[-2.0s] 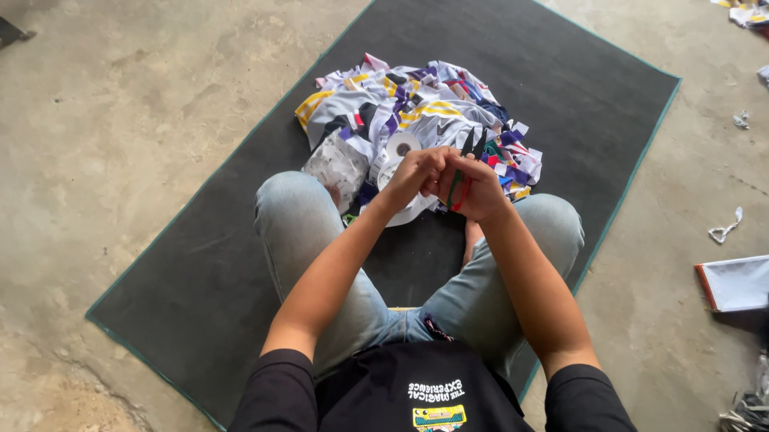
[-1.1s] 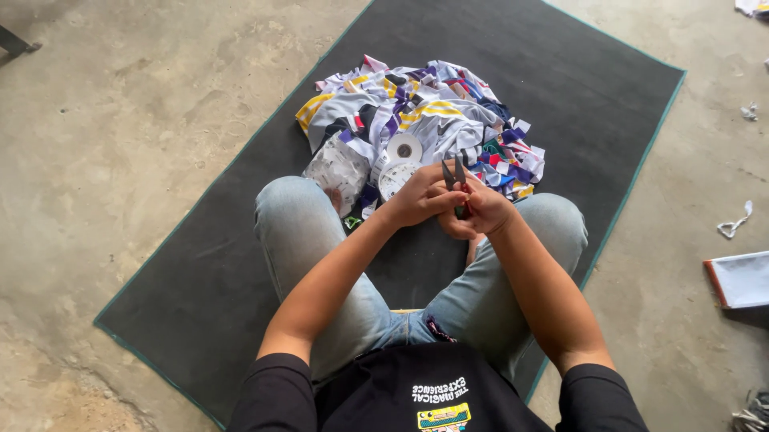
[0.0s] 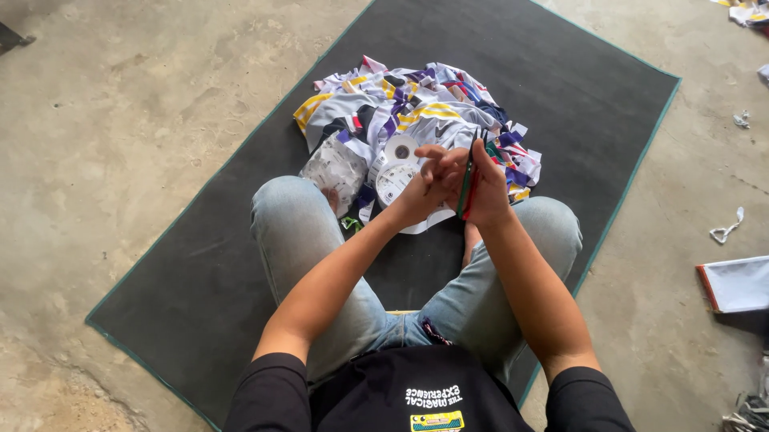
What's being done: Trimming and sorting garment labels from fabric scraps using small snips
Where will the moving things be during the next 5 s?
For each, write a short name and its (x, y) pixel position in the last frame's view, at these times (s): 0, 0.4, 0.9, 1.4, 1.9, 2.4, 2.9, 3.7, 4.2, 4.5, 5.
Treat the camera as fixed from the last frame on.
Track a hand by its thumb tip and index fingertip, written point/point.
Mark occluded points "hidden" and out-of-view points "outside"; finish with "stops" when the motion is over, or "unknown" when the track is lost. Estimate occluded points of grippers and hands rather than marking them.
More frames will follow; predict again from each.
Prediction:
red and green thread snips: (470, 178) (479, 174) (463, 183) (457, 190) (403, 197) (409, 184) (406, 188) (405, 173) (436, 152) (433, 156) (448, 156)
white printed label ribbon: (433, 218) (444, 212) (448, 222) (406, 219) (425, 161) (395, 219) (430, 158) (413, 149) (410, 149) (405, 147) (417, 158)
left hand: (461, 177)/(460, 183) (441, 164)/(460, 199) (454, 190)/(462, 175) (397, 127)/(428, 140) (396, 142)/(415, 115) (374, 152)/(368, 128) (435, 138)/(436, 136) (415, 129)/(416, 129) (411, 126)/(409, 114) (401, 124)/(395, 105) (415, 142)/(411, 119)
right hand: (482, 139)/(444, 157) (493, 131)/(458, 145) (457, 138)/(394, 161) (471, 139)/(416, 149) (396, 168)/(368, 162) (402, 146)/(378, 169) (383, 199)/(408, 224) (378, 174)/(400, 205) (407, 155)/(415, 151) (404, 162)/(420, 170) (422, 164)/(427, 160)

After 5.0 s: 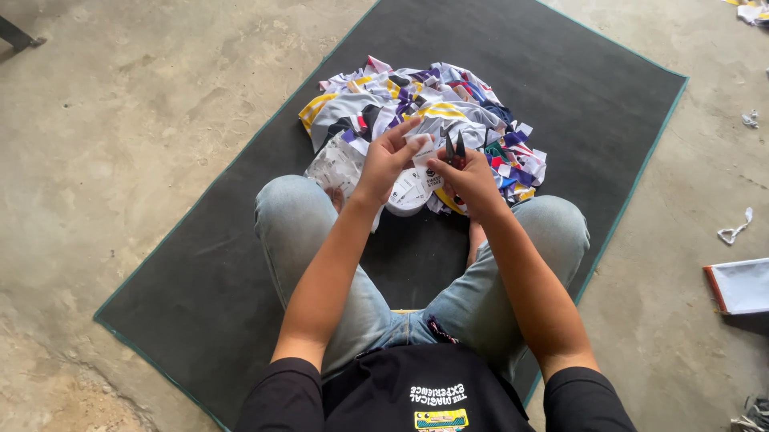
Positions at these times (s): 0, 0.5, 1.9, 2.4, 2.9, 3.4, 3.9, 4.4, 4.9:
red and green thread snips: (455, 155) (454, 144) (461, 136) (461, 151) (457, 159) stops
white printed label ribbon: (424, 156) (417, 162) (418, 164) (426, 171) (432, 176) stops
left hand: (422, 140)/(418, 117) (419, 143)/(415, 120) (423, 150)/(422, 117) (434, 165)/(435, 125) (438, 175)/(442, 130) stops
right hand: (429, 162)/(434, 159) (455, 155)/(450, 139) (469, 140)/(458, 135) (447, 155)/(464, 162) (451, 162)/(457, 163) stops

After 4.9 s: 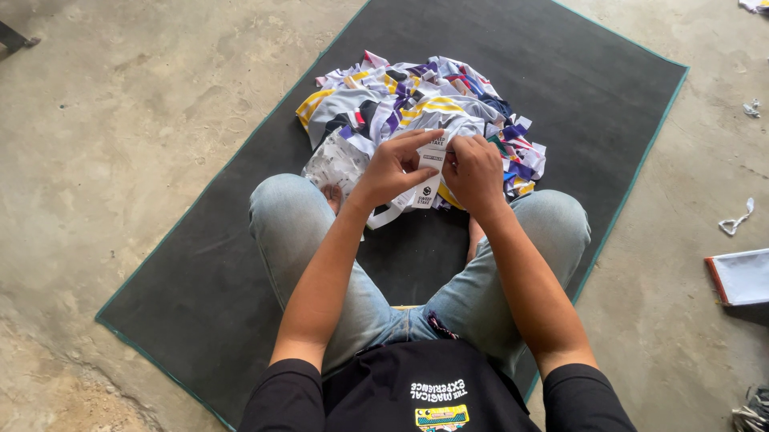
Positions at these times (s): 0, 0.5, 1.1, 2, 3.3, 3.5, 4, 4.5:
red and green thread snips: (451, 155) (451, 155) (450, 155) (450, 155) (465, 148) (464, 149) (453, 140) hidden
white printed label ribbon: (428, 173) (429, 172) (428, 173) (429, 172) (425, 170) (426, 172) (352, 130) (303, 163)
left hand: (433, 171)/(438, 126) (433, 171)/(438, 126) (434, 171)/(438, 127) (434, 172)/(442, 129) (434, 166)/(435, 121) (434, 166)/(436, 125) (344, 78)/(335, 49) (313, 91)/(289, 74)
right hand: (451, 157)/(452, 159) (450, 157)/(453, 160) (450, 157)/(452, 158) (451, 156)/(452, 156) (439, 152)/(443, 144) (431, 159)/(441, 146) (437, 143)/(443, 139) (423, 171)/(419, 157)

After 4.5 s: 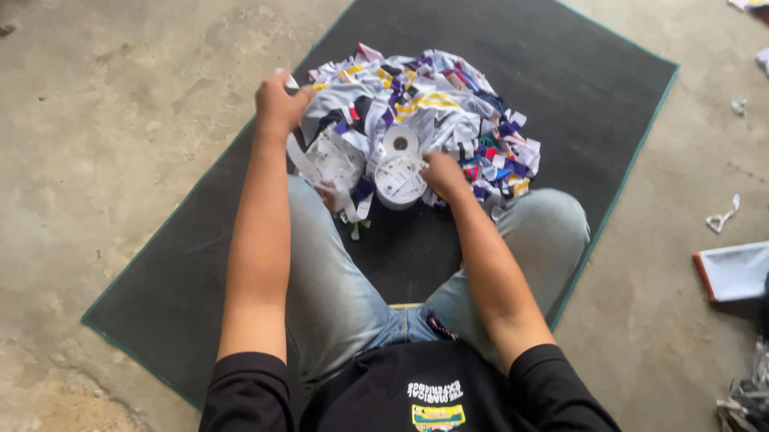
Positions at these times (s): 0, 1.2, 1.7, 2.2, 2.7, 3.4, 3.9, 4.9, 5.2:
red and green thread snips: hidden (443, 94) (552, 61) (599, 69) (682, 94) (604, 92) (587, 95) (549, 100) (519, 100)
white printed label ribbon: (303, 162) (398, 125) (444, 62) (483, 71) (547, 76) (504, 151) (436, 157) (466, 141) (464, 135)
left hand: (313, 88)/(289, 71) (404, 131)/(413, 103) (396, 118)/(377, 109) (388, 131)/(368, 135) (378, 145)/(362, 148) (408, 169)/(408, 167) (427, 171)/(431, 131) (431, 209)/(434, 190) (450, 169)/(450, 129)
right hand: (424, 172)/(420, 157) (421, 96)/(404, 85) (556, 32)/(524, 12) (614, 42)/(589, 12) (721, 56)/(703, 15) (579, 84)/(581, 93) (441, 171)/(434, 137) (524, 87)/(510, 66) (488, 95)/(470, 77)

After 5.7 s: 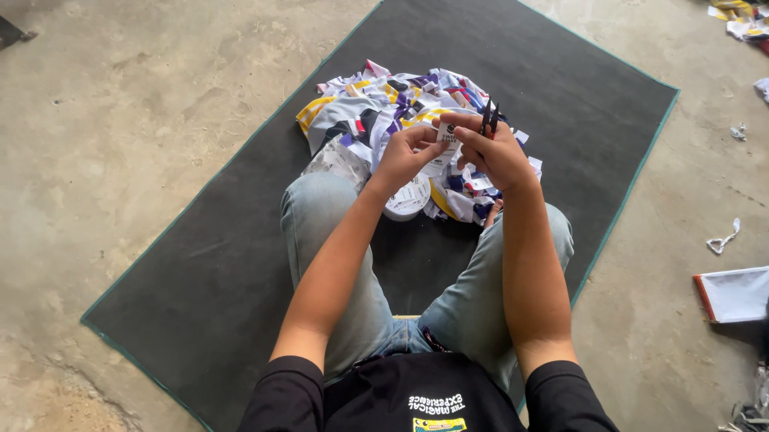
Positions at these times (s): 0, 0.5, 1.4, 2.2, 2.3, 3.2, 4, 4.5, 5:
red and green thread snips: (489, 121) (499, 106) (483, 130) (457, 198) (458, 190) (471, 175) (487, 141) (475, 155) (463, 164)
white printed label ribbon: (446, 142) (444, 132) (439, 155) (423, 204) (422, 197) (439, 188) (435, 164) (436, 179) (429, 181)
left hand: (451, 142)/(449, 138) (444, 137)/(448, 140) (424, 172)/(426, 166) (432, 190)/(431, 179) (428, 179)/(425, 162) (439, 194)/(443, 155) (426, 189)/(422, 137) (427, 185)/(426, 142) (422, 179)/(425, 145)
right hand: (457, 131)/(443, 115) (469, 105)/(455, 93) (455, 132)/(460, 119) (431, 206)/(432, 204) (431, 197)/(432, 196) (443, 183)/(445, 180) (450, 143)/(452, 146) (444, 165)/(445, 165) (436, 176)/(436, 168)

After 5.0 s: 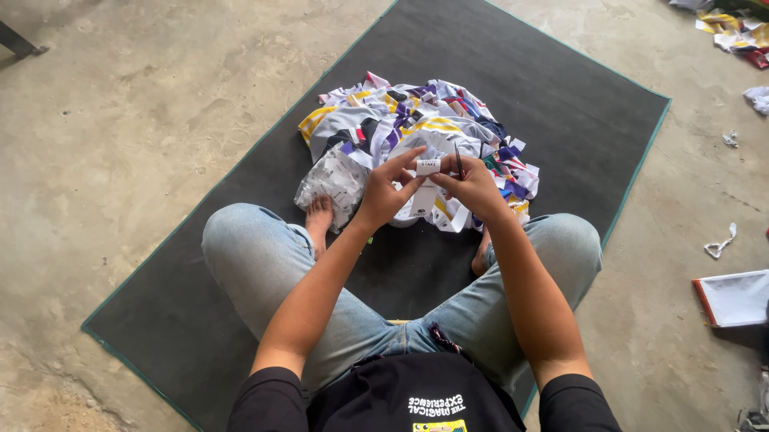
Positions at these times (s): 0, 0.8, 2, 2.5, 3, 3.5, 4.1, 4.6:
left hand: (420, 180)/(422, 147) (427, 179)/(429, 161) (424, 178)/(428, 158) (423, 177)/(427, 161) (425, 179)/(429, 162) (427, 176)/(427, 164) stops

